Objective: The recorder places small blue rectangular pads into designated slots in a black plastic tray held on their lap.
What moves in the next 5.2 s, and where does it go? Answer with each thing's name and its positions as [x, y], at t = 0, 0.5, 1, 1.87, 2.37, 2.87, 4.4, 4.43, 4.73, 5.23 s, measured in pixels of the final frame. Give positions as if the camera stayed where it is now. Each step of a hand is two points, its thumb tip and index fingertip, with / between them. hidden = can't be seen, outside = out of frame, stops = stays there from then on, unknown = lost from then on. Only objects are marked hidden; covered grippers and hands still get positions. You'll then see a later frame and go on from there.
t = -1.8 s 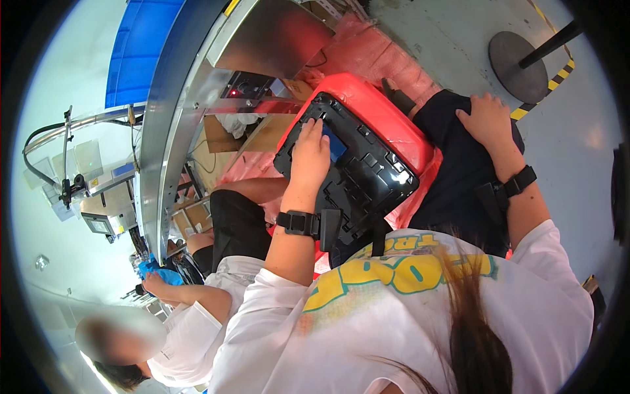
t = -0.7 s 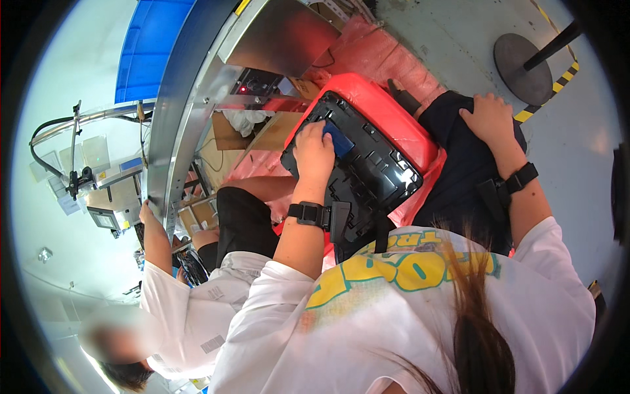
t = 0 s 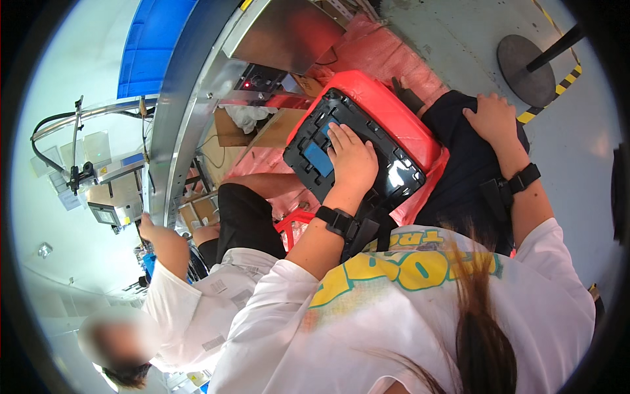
blue rectangular pad: hidden hidden hidden [164, 107] [161, 83] [284, 167] [355, 198] [354, 198] [357, 195] [356, 191]
left hand: [368, 144]/[341, 126] [304, 123]/[285, 105] [146, 133]/[133, 131] [155, 100]/[148, 91] [162, 68]/[147, 77] [259, 147]/[253, 146] [345, 197]/[325, 175] [346, 197]/[324, 174] [349, 195]/[323, 172] [355, 197]/[336, 176]
right hand: [469, 111]/[483, 104] [469, 113]/[483, 105] [472, 112]/[486, 104] [481, 115]/[496, 103] [481, 113]/[497, 105] [477, 113]/[493, 107] [471, 109]/[486, 104] [471, 109]/[486, 104] [473, 106]/[485, 99] [472, 104]/[489, 97]

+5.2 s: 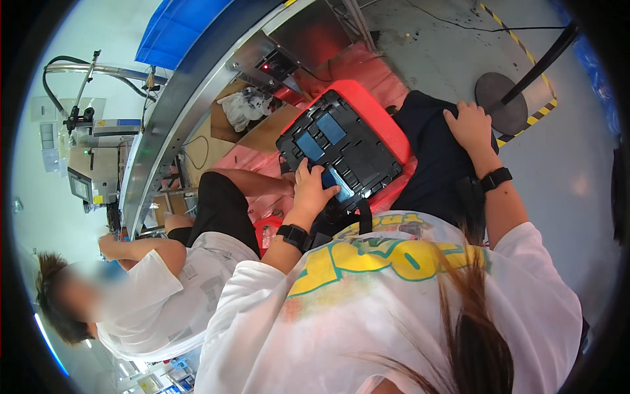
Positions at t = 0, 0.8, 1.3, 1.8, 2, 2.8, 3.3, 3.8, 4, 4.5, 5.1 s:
left hand: [336, 189]/[321, 167] [337, 181]/[322, 169] [340, 195]/[318, 171] [346, 195]/[319, 170] [346, 194]/[319, 171] [335, 182]/[313, 153] unknown

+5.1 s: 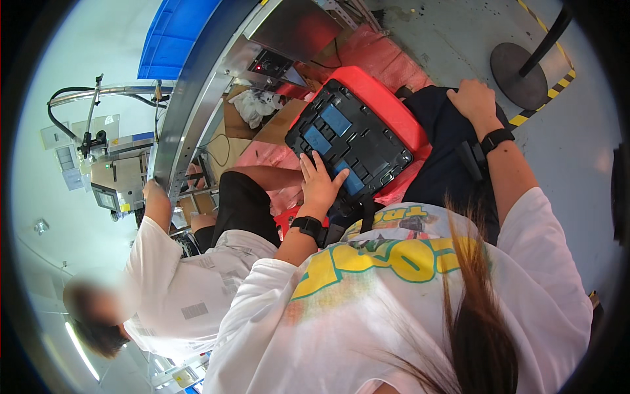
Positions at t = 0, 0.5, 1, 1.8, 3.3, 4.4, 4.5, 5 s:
blue rectangular pad: hidden hidden hidden hidden [203, 42] [363, 155] [363, 156] [367, 159]

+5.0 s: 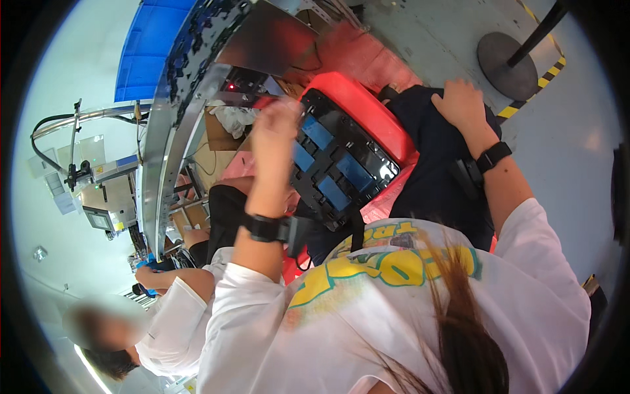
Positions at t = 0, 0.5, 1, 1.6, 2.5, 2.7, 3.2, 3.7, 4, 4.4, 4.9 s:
black plastic tray: [202, 44] [231, 26] [313, 151] [333, 159] stops
left hand: [281, 107]/[283, 101] [216, 43]/[247, 51] [276, 175]/[290, 170] [296, 172]/[295, 188] [299, 170]/[301, 178] [299, 168]/[295, 174] [348, 146]/[338, 152] [323, 153]/[315, 160] [326, 156]/[318, 160] [328, 158]/[319, 159] [329, 169]/[317, 161]

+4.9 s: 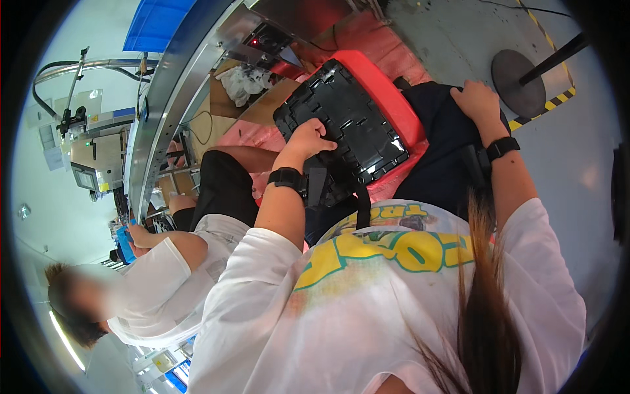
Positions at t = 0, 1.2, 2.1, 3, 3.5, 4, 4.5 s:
blue rectangular pad: hidden [169, 50] outside [233, 50] [308, 133] [306, 131] [308, 126]
left hand: [334, 145]/[322, 136] [162, 41]/[151, 38] outside [255, 38]/[237, 21] [302, 115]/[299, 102] [316, 125]/[305, 110] [308, 124]/[297, 110]

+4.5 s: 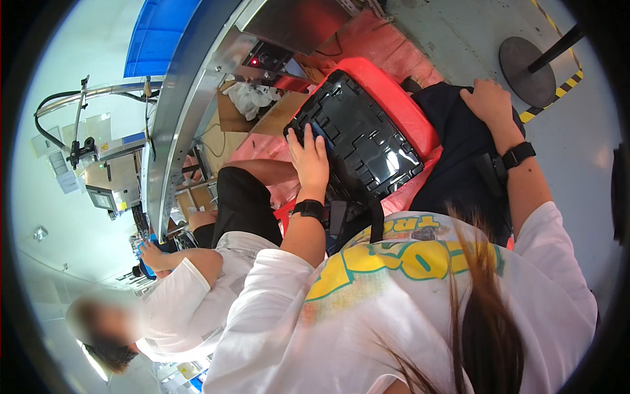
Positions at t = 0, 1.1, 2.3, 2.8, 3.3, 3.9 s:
blue rectangular pad: hidden [160, 98] [191, 47] [200, 43] [322, 126] [337, 116]
left hand: [319, 138]/[306, 125] [161, 99]/[154, 102] [196, 33]/[186, 45] [202, 31]/[202, 37] [317, 122]/[319, 125] [345, 126]/[323, 120]

